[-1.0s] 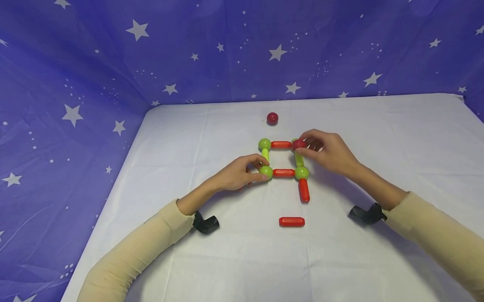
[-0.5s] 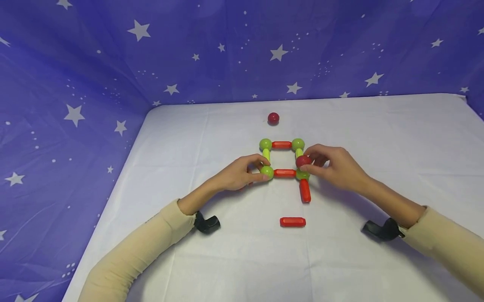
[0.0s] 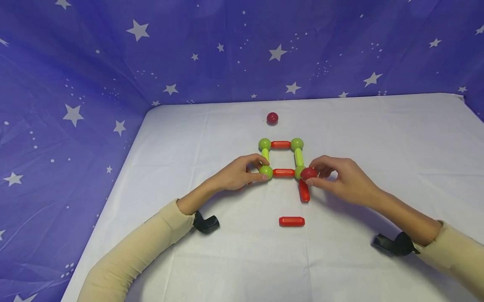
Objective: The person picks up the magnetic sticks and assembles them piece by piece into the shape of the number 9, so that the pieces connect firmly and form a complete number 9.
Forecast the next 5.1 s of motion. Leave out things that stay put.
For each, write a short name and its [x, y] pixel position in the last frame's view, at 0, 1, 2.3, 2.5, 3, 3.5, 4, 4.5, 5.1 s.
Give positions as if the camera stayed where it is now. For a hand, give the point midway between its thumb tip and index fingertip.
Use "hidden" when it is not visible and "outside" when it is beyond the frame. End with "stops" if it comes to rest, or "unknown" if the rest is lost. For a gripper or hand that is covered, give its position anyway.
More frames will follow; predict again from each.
red magnetic ball: [309, 175] [307, 207] stops
left hand: [267, 173] [268, 173] [267, 173] [268, 173] [268, 173] [266, 182] [283, 221] [281, 222] [279, 217]
right hand: [308, 179] [306, 212] stops

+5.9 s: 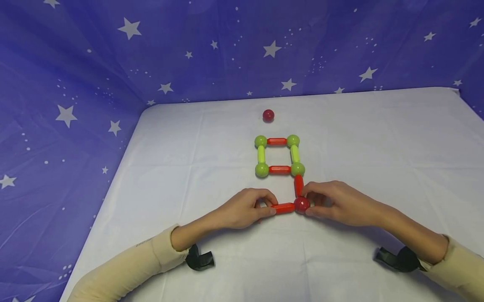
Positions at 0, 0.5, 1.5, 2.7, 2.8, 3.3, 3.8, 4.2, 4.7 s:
left hand: [275, 211] [275, 209] [274, 205] [251, 123] [253, 118] [260, 105] [269, 112] [268, 113] [262, 112]

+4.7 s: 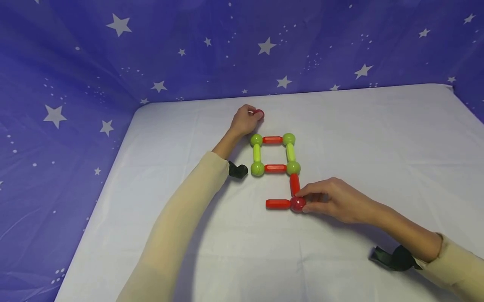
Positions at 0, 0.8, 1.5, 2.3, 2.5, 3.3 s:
red magnetic ball: [259, 115] [249, 119] [246, 149] [255, 198] [258, 204] [258, 205]
left hand: [257, 111] [249, 114] [247, 149] [255, 201] [257, 207] [257, 209]

